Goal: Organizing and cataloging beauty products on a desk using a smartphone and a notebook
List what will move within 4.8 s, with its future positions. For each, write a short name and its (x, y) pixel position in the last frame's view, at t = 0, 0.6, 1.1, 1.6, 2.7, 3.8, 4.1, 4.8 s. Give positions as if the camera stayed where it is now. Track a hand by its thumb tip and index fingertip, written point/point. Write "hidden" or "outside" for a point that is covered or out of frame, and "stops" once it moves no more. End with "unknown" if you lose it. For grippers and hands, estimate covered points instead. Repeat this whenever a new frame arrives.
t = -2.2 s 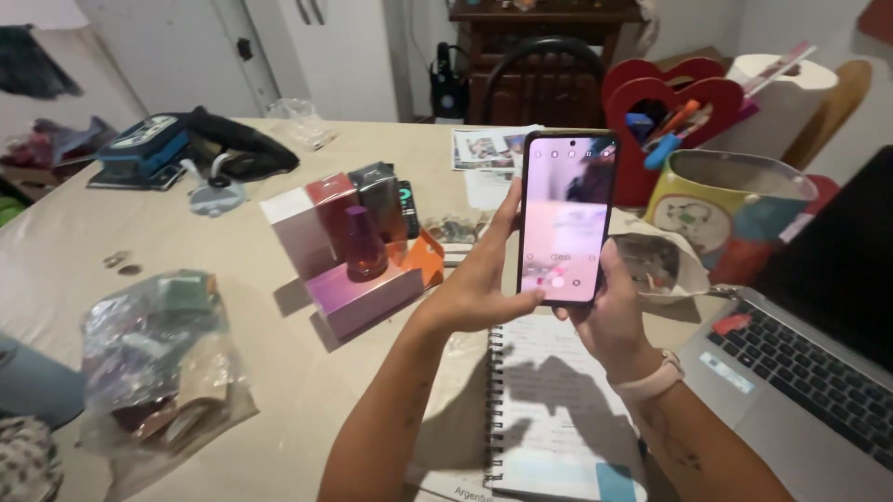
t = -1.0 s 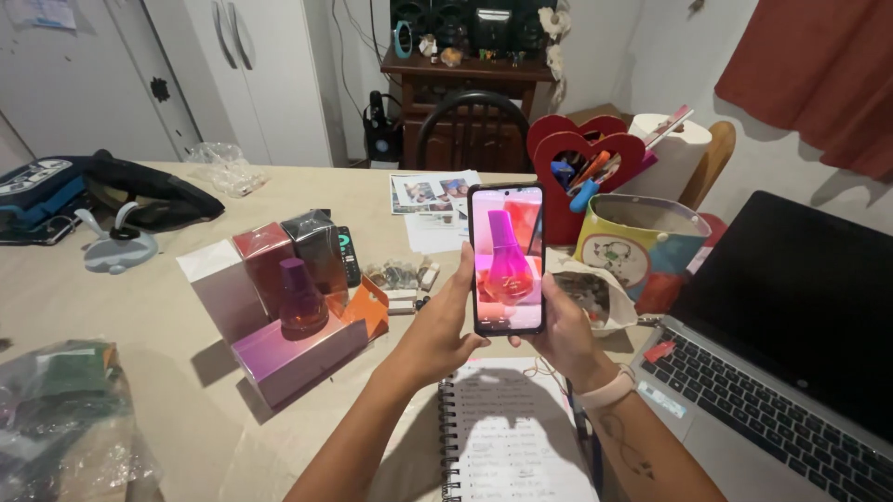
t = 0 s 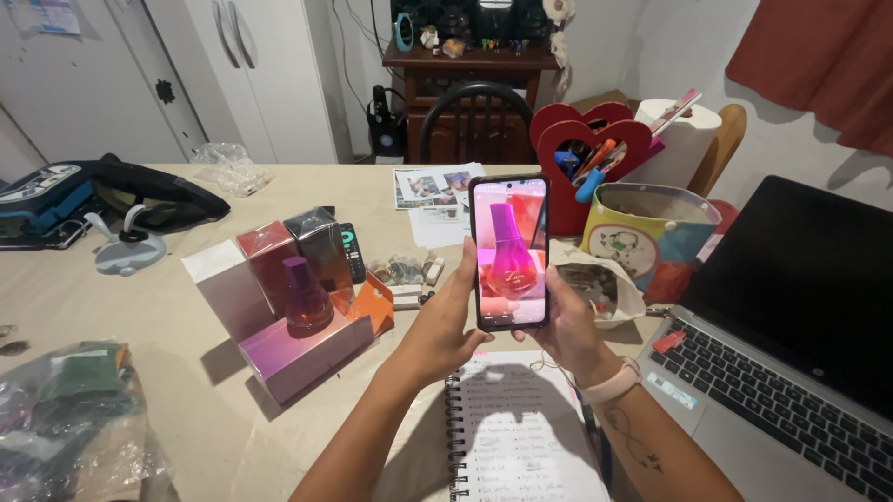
right hand: (548, 260)/(503, 276) (547, 260)/(503, 274) (546, 263)/(499, 276) (547, 262)/(500, 276) (558, 265)/(512, 280) (531, 269)/(505, 284) (519, 273)/(508, 288) (545, 262)/(509, 277)

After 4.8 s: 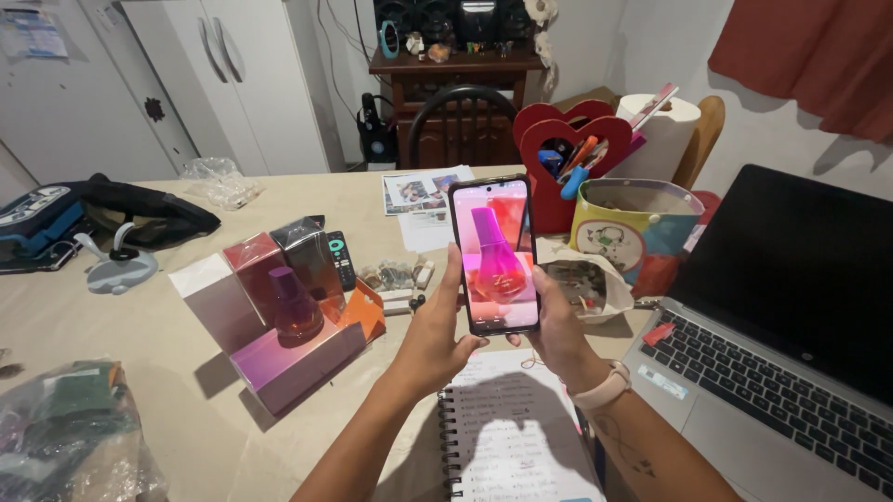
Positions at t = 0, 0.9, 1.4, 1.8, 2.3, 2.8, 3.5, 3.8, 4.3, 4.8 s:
right hand: (530, 265)/(495, 281) (525, 266)/(489, 279) (524, 272)/(488, 283) (520, 271)/(485, 285) (496, 289)/(490, 294) (503, 278)/(489, 296) (511, 273)/(489, 288) (509, 271)/(488, 286) (507, 277)/(492, 290) (500, 281)/(490, 292)

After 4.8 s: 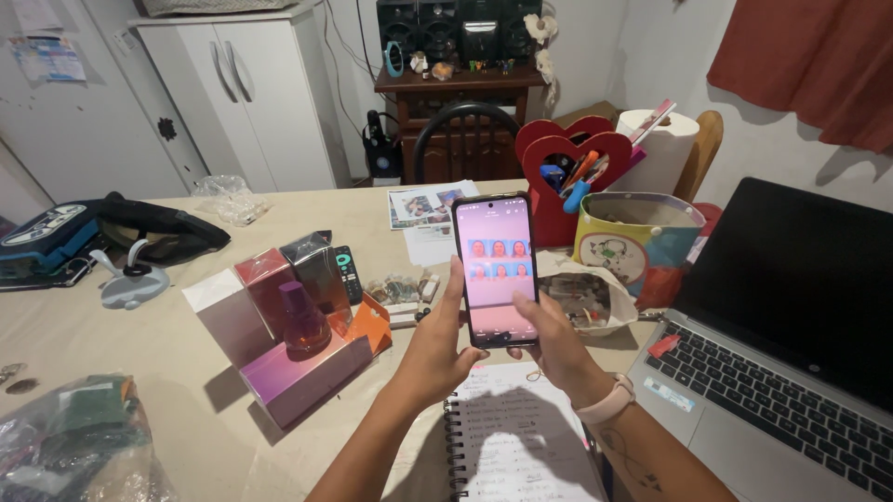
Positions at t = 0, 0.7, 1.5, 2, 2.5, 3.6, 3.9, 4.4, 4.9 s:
black smartphone: (495, 271) (495, 269) (495, 270) (493, 268) (481, 283) (361, 444) stops
bunch of small clear sample vials: hidden hidden hidden hidden hidden (431, 378) (431, 378) (431, 378) (450, 357)
left hand: (484, 353)/(456, 257) (485, 352)/(452, 259) (485, 353)/(453, 259) (482, 351)/(451, 257) (478, 376)/(436, 272) (378, 430)/(376, 376) (415, 365)/(423, 347) (430, 374)/(422, 360) (431, 355)/(427, 356)
right hand: (508, 291)/(498, 302) (503, 297)/(494, 303) (513, 288)/(496, 305) (488, 337)/(496, 308) (505, 316)/(481, 296) (517, 330)/(510, 299) (552, 318)/(547, 295) (543, 353)/(542, 339) (478, 360)/(473, 345)

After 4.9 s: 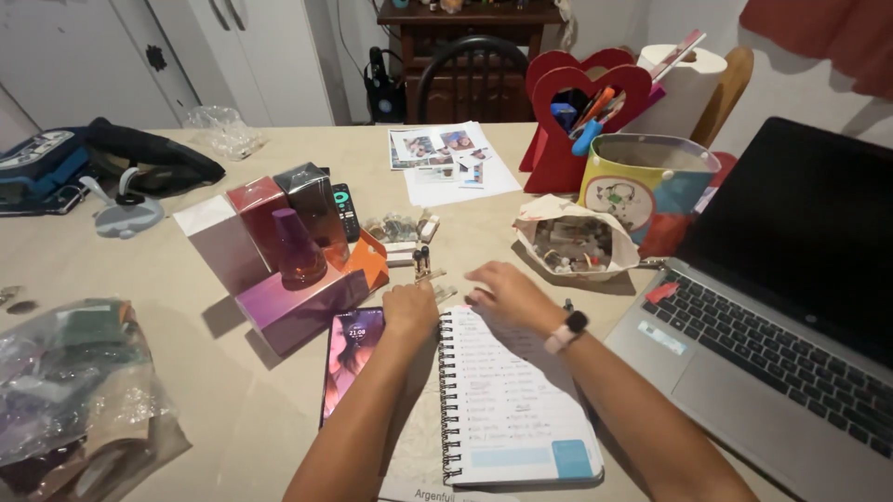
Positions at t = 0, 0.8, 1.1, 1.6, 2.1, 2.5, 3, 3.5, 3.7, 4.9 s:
bunch of small clear sample vials: (441, 291) (452, 279) (461, 265) (525, 239) (533, 250) (545, 250) (585, 251) (576, 284) (573, 288) (558, 262)
left hand: (425, 296)/(421, 297) (449, 273)/(452, 273) (450, 254)/(465, 260) (489, 255)/(505, 259) (510, 281)/(504, 281) (528, 280)/(533, 261) (534, 273)/(529, 258) (540, 297)/(534, 292) (536, 299)/(529, 292) (532, 272)/(530, 264)
right hand: (470, 299)/(466, 285) (458, 311)/(452, 300) (492, 270)/(485, 266) (505, 252)/(509, 235) (503, 270)/(504, 241) (522, 244)/(533, 250) (558, 227)/(557, 240) (572, 252)/(558, 267) (567, 269)/(556, 272) (557, 245)/(549, 259)

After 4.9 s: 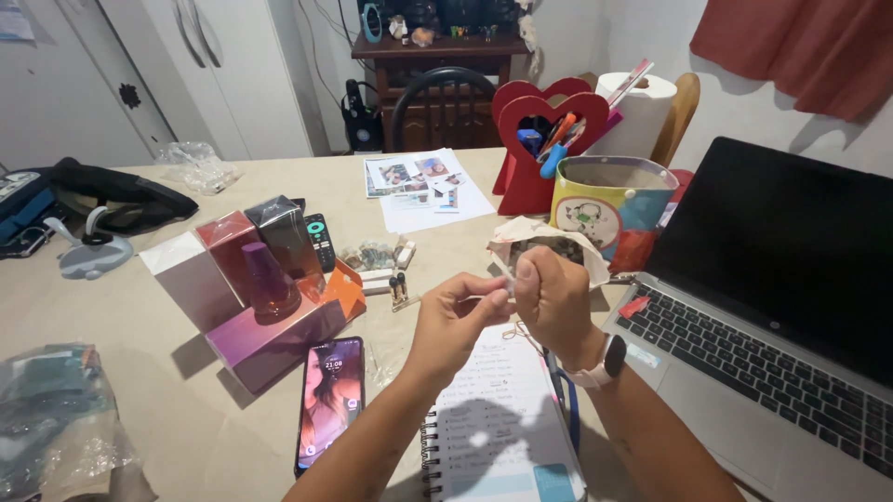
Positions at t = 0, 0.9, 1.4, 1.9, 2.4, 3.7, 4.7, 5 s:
bunch of small clear sample vials: (508, 286) (499, 275) (479, 253) (474, 252) (485, 256) (477, 250) (478, 252) (498, 273)
thin tan rubber band: (513, 332) (513, 332) (513, 332) (512, 333) (514, 288) (502, 275) (506, 271) (504, 260)
left hand: (505, 293)/(503, 285) (490, 284)/(490, 268) (466, 271)/(460, 253) (462, 267)/(454, 251) (470, 271)/(463, 256) (460, 263)/(455, 249) (461, 264)/(457, 250) (484, 280)/(481, 266)
right hand: (526, 266)/(520, 280) (517, 257)/(502, 257) (521, 291)/(529, 286) (519, 327)/(517, 321) (518, 298)/(516, 290) (507, 293)/(505, 270) (506, 277)/(505, 260) (495, 278)/(499, 235)

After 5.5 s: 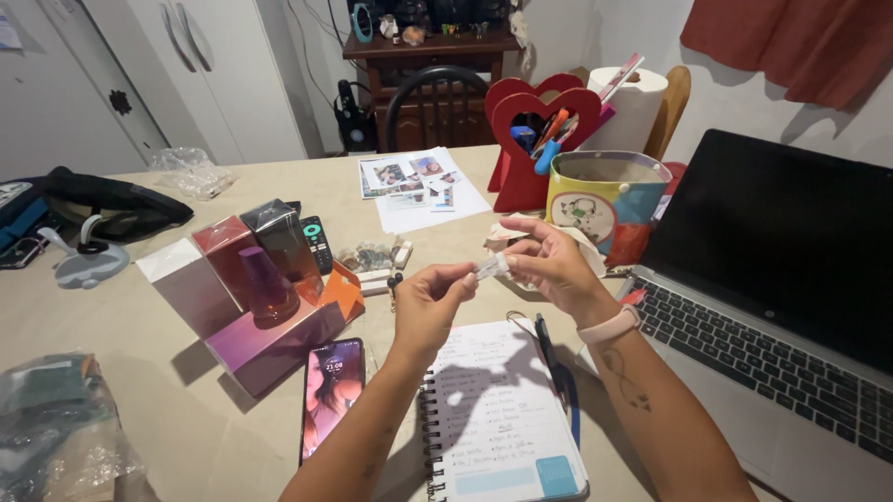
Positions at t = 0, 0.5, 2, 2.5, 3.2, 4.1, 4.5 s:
bunch of small clear sample vials: (490, 266) (488, 268) (488, 280) (491, 272) (342, 212) (323, 208) (423, 230)
thin tan rubber band: (502, 255) (501, 253) (496, 261) (525, 233) hidden hidden hidden
left hand: (477, 277)/(470, 264) (471, 281)/(469, 266) (470, 288)/(471, 279) (472, 282)/(474, 275) (339, 231)/(324, 215) (315, 228)/(303, 216) (409, 245)/(404, 233)
right hand: (506, 262)/(504, 220) (502, 255)/(506, 219) (505, 265)/(491, 243) (528, 245)/(537, 222) (487, 273)/(482, 252) (380, 232)/(392, 233) (459, 255)/(479, 262)

